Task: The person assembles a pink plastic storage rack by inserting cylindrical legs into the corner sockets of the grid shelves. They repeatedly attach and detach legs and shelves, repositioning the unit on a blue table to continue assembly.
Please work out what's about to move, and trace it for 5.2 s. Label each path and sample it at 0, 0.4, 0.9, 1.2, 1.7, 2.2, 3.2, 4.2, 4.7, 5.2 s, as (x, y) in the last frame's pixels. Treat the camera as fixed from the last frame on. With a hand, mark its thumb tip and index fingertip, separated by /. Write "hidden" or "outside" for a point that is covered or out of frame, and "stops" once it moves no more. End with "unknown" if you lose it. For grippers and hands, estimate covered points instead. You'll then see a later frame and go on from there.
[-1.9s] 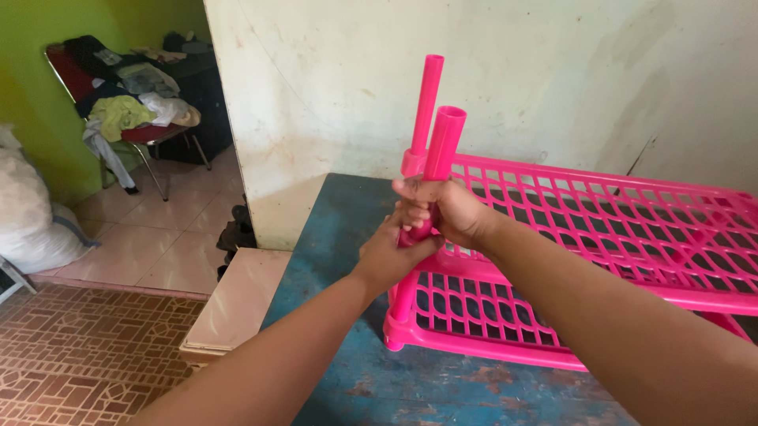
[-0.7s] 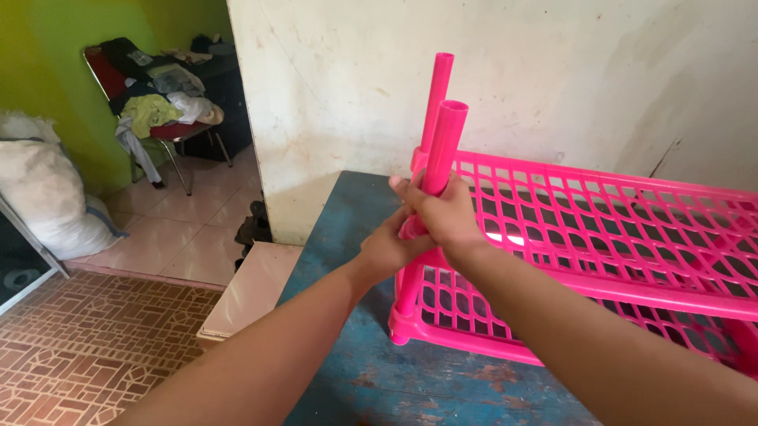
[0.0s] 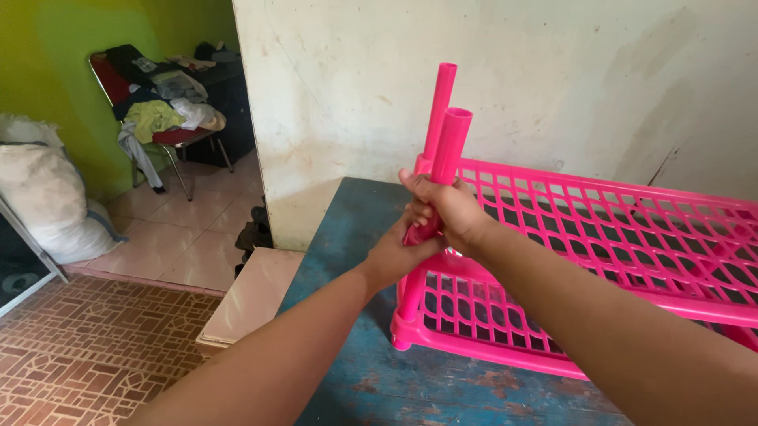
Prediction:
left hand: (445, 242)/(436, 216) (441, 244)/(427, 203) (446, 243)/(436, 207) (446, 242)/(436, 206) (443, 240)/(435, 204) (443, 241)/(434, 207) (439, 242)/(429, 202) (439, 243)/(432, 199) (439, 244)/(437, 205) (440, 242)/(430, 198)
right hand: (405, 173)/(422, 188) (412, 190)/(425, 183) (408, 174)/(422, 193) (406, 181)/(421, 195) (410, 191)/(413, 194) (404, 193)/(422, 201) (405, 182)/(416, 203) (399, 190)/(418, 207) (406, 204)/(419, 206) (412, 185)/(413, 212)

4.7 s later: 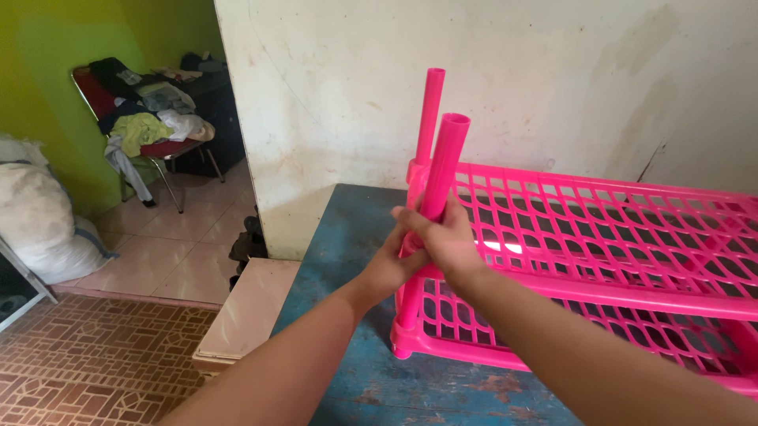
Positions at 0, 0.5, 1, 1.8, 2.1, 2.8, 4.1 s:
pink plastic tube leg: (439, 181) (441, 183) (439, 180) (441, 181) (441, 182) (433, 178) (599, 212)
pink two-tier plastic rack: (590, 252) (590, 253) (585, 251) (588, 254) (591, 257) (586, 249) (617, 267)
left hand: (436, 251)/(431, 212) (437, 249)/(424, 205) (440, 246)/(426, 205) (440, 254)/(428, 208) (436, 251)/(430, 205) (431, 245)/(428, 209) (529, 253)/(540, 218)
right hand: (401, 213)/(414, 214) (407, 193)/(409, 221) (402, 207)/(405, 201) (421, 223)/(408, 201) (419, 225)/(420, 208) (409, 217)/(423, 193) (563, 254)/(559, 238)

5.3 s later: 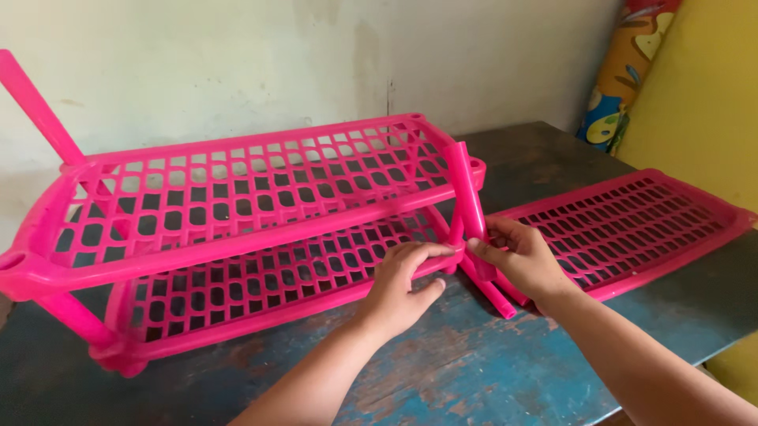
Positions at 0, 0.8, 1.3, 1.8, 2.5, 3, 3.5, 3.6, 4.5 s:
pink plastic tube leg: (470, 211) (497, 260) (490, 272) (489, 273) hidden hidden hidden hidden hidden
left hand: (444, 284)/(450, 251) (464, 317)/(469, 283) (448, 318)/(454, 292) (442, 309)/(447, 285) (335, 259)/(338, 231) (65, 289)/(56, 259) outside outside outside
right hand: (473, 246)/(470, 229) (499, 282)/(508, 264) (495, 286)/(496, 267) (489, 278)/(489, 256) (406, 202)/(408, 171) (219, 200)/(209, 160) (116, 248)/(111, 198) (104, 256)/(102, 206) outside

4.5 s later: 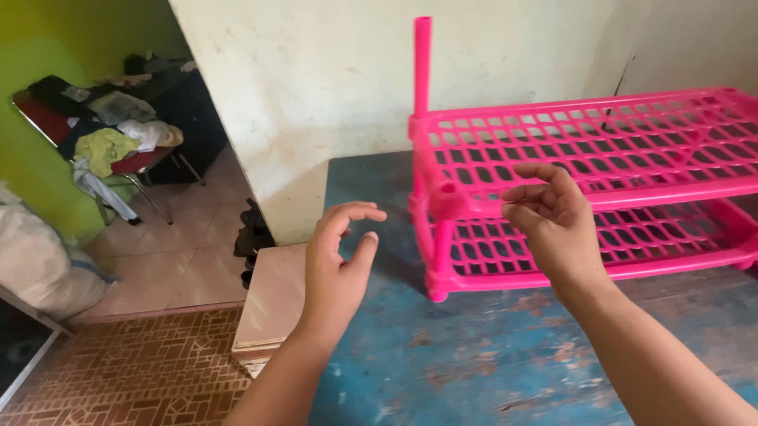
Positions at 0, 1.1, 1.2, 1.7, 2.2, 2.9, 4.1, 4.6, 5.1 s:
pink plastic tube leg: (422, 67) (422, 67) (422, 67) (422, 67) (422, 67) (422, 67) (422, 67) (441, 60) (442, 64)
left hand: (374, 235)/(377, 218) (252, 224)/(254, 211) (241, 215)/(243, 203) (224, 170)/(229, 163) (282, 139)/(286, 131) (357, 110)/(364, 104) (448, 84)/(462, 83) (442, 83)/(462, 76) (422, 105)/(450, 99)
right hand: (508, 210)/(517, 171) (403, 228)/(423, 187) (393, 219)/(412, 180) (354, 196)/(378, 162) (404, 164)/(431, 135) (444, 145)/(463, 122) (448, 125)/(469, 103) (435, 106)/(450, 89) (432, 77)/(437, 81)

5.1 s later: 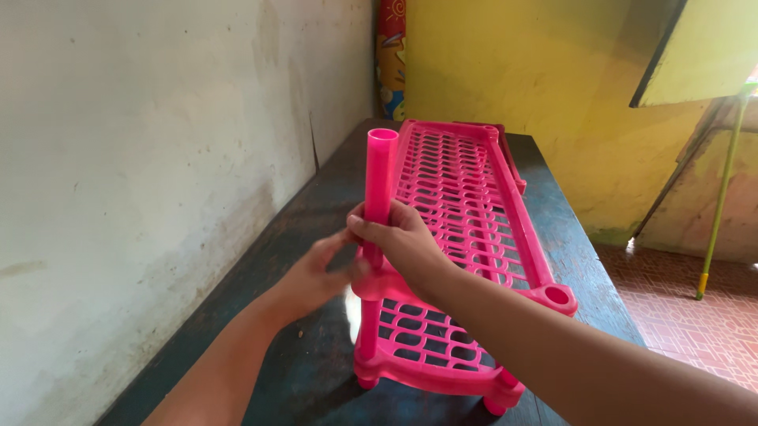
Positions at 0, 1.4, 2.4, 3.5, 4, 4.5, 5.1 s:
pink plastic tube leg: (378, 198) (377, 202) (375, 202) (369, 205) stops
pink two-tier plastic rack: (451, 215) (454, 218) (452, 215) (454, 218) (477, 231) stops
left hand: (370, 267)/(375, 232) (377, 273)/(371, 235) (372, 272)/(371, 240) (370, 278)/(368, 251) (369, 275)/(364, 243) (379, 268)/(370, 242) (380, 269)/(366, 232)
right hand: (355, 222)/(355, 222) (351, 180)/(362, 215) (340, 192)/(369, 225) (336, 217)/(357, 237) (329, 207)/(352, 229) (331, 213)/(354, 231) (332, 223)/(351, 236)

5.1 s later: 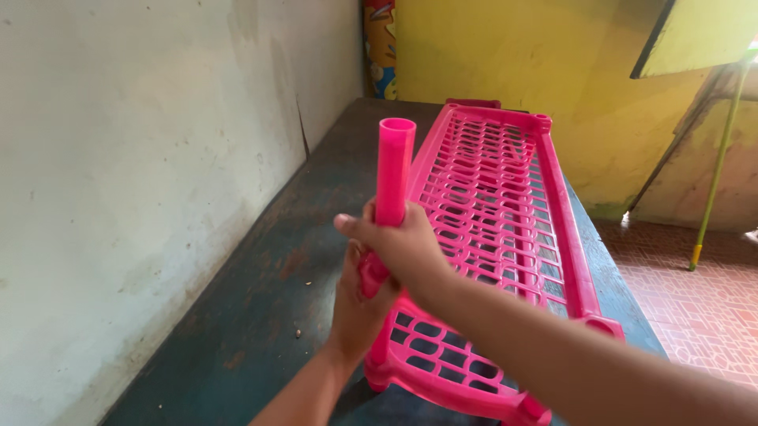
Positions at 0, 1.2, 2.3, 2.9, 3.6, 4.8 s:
pink plastic tube leg: (390, 205) (393, 205) (392, 202) (388, 203) (415, 185) (453, 176)
left hand: (402, 271)/(383, 231) (403, 278)/(383, 250) (393, 274)/(379, 256) (394, 272)/(380, 250) (398, 278)/(382, 249) (399, 227)/(405, 216)
right hand: (346, 222)/(367, 236) (361, 199)/(376, 226) (355, 199)/(378, 230) (345, 206)/(367, 231) (369, 200)/(394, 220) (442, 213)/(438, 184)

